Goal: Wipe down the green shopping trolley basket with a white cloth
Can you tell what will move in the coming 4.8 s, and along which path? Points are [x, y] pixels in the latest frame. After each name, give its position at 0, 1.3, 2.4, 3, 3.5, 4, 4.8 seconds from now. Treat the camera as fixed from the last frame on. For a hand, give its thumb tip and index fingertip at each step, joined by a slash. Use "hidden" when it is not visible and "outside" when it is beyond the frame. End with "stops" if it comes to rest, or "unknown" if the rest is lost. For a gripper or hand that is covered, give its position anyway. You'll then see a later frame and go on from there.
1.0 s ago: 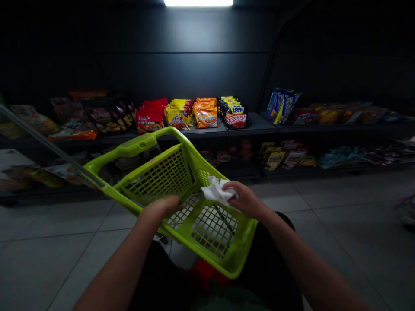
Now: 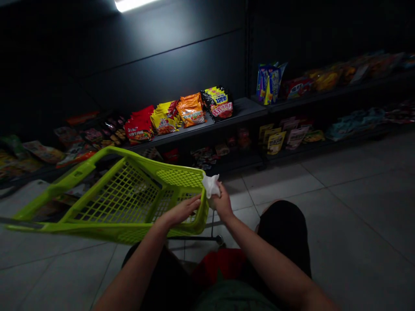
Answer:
green shopping trolley: [148, 190] [166, 183] [167, 182] [167, 183] [168, 182] [169, 178] [172, 177]
white cloth: [211, 185] [204, 204] [204, 207] [208, 210] [202, 228] [206, 202] [208, 197]
left hand: [201, 201]/[205, 196] [202, 193]/[204, 186] [201, 194]/[202, 186] [200, 196]/[202, 188] [201, 192]/[202, 185] [207, 182]/[207, 176] [209, 182]/[209, 176]
right hand: [214, 196]/[217, 183] [205, 208]/[204, 204] [203, 212]/[202, 208] [207, 210]/[207, 204] [203, 225]/[203, 217] [202, 212]/[203, 205] [207, 201]/[207, 195]

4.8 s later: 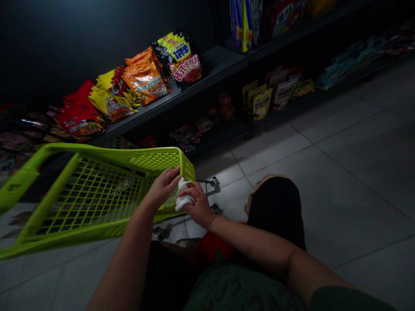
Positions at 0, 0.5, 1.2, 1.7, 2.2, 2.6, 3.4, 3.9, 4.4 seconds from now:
green shopping trolley: [126, 185] [134, 186] [131, 188] [129, 186] [130, 189] [132, 190] [120, 193] [140, 182] [143, 185]
white cloth: [184, 195] [196, 196] [191, 201] [202, 189] [193, 172] [194, 172] [202, 171] [219, 158] [215, 166]
left hand: [181, 177]/[183, 168] [187, 203]/[191, 189] [183, 197]/[187, 183] [184, 194]/[187, 180] [184, 206]/[188, 190] [184, 211]/[188, 194] [191, 205]/[195, 186] [216, 192]/[215, 173] [212, 219]/[216, 193]
right hand: [184, 200]/[181, 193] [195, 210]/[194, 206] [190, 209]/[190, 207] [200, 189]/[198, 184] [198, 175]/[193, 168] [198, 176]/[192, 167] [205, 174]/[204, 168] [218, 159]/[217, 155] [214, 165]/[212, 161]

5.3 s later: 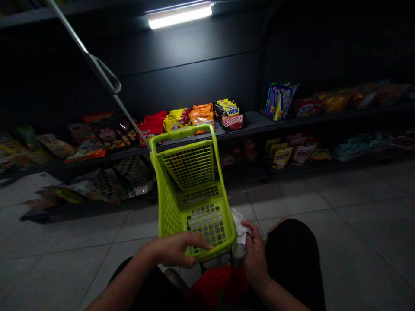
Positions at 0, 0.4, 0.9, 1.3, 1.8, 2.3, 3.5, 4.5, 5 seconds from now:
green shopping trolley: [193, 192] [199, 189] [197, 184] [199, 185] [200, 185] [199, 185] [194, 191] [188, 189] [188, 187]
white cloth: [240, 230] [221, 180] [219, 177] [228, 211] [219, 176] [227, 194] [222, 201] [213, 182] [212, 164]
left hand: [196, 266]/[214, 251] [205, 232]/[209, 234] [197, 204]/[204, 198] [193, 195]/[196, 197] [194, 195]/[195, 195] [202, 194]/[205, 184] [211, 187]/[208, 174] [227, 213]/[220, 189] [226, 213]/[219, 187]
right hand: [244, 233]/[241, 225] [225, 186]/[216, 182] [225, 180]/[216, 178] [228, 226]/[218, 225] [226, 185]/[218, 180] [236, 202]/[225, 194] [225, 210]/[216, 199] [215, 190]/[209, 182] [212, 167]/[208, 164]

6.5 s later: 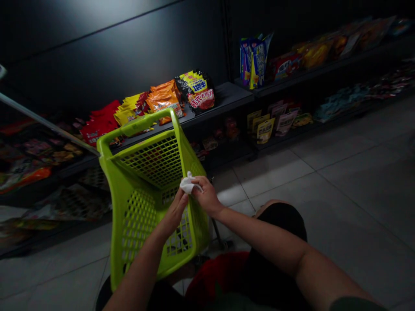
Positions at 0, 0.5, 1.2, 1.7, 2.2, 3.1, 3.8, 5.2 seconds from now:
green shopping trolley: [159, 190] [155, 192] [152, 196] [152, 196] [152, 195] [153, 199] [152, 200] [154, 195]
white cloth: [189, 184] [189, 264] [202, 251] [208, 243] [201, 240] [188, 193] [185, 172] [196, 153]
left hand: [187, 195]/[185, 180] [184, 193]/[181, 177] [184, 193]/[181, 177] [183, 194]/[182, 177] [184, 193]/[181, 177] [178, 198]/[178, 182] [190, 215]/[180, 187] [195, 214]/[185, 187]
right hand: [190, 186]/[190, 183] [194, 270]/[191, 266] [206, 251]/[201, 247] [208, 242]/[204, 240] [204, 243]/[201, 229] [187, 199]/[187, 186] [185, 178]/[182, 173] [195, 157]/[193, 153]

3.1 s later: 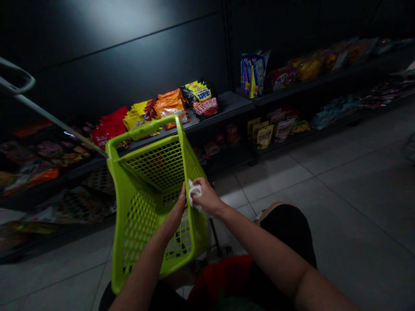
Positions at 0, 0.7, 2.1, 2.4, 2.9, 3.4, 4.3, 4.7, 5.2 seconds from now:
green shopping trolley: [162, 197] [162, 197] [164, 192] [164, 194] [166, 195] [170, 193] [173, 190] [169, 190] [163, 190]
white cloth: [195, 192] [192, 172] [201, 155] [198, 168] [200, 166] [203, 154] [205, 182] [196, 185] [195, 197]
left hand: [186, 196]/[184, 182] [197, 211]/[187, 187] [202, 210]/[191, 186] [202, 210]/[192, 185] [205, 210]/[195, 185] [209, 211]/[200, 185] [208, 206]/[195, 183] unknown
right hand: [193, 197]/[193, 186] [191, 177]/[189, 173] [199, 159]/[198, 155] [198, 175]/[193, 168] [199, 171]/[197, 162] [202, 158]/[199, 148] [204, 188]/[203, 183] [198, 193]/[194, 185] [197, 204]/[194, 198]

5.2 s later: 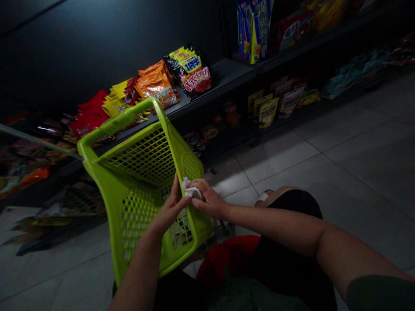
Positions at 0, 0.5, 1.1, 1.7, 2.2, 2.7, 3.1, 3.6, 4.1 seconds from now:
green shopping trolley: [152, 187] [151, 185] [151, 187] [151, 187] [152, 188] [152, 188] [157, 192] [162, 186] [164, 182]
white cloth: [191, 190] [199, 226] [207, 222] [200, 229] [197, 208] [191, 205] [199, 167] [205, 161] [205, 161]
right hand: [194, 197]/[190, 191] [201, 235]/[199, 230] [208, 230]/[204, 227] [197, 238]/[199, 230] [195, 215]/[190, 209] [198, 209]/[189, 207] [200, 171]/[198, 165] [204, 171]/[203, 164] [202, 172]/[200, 165]

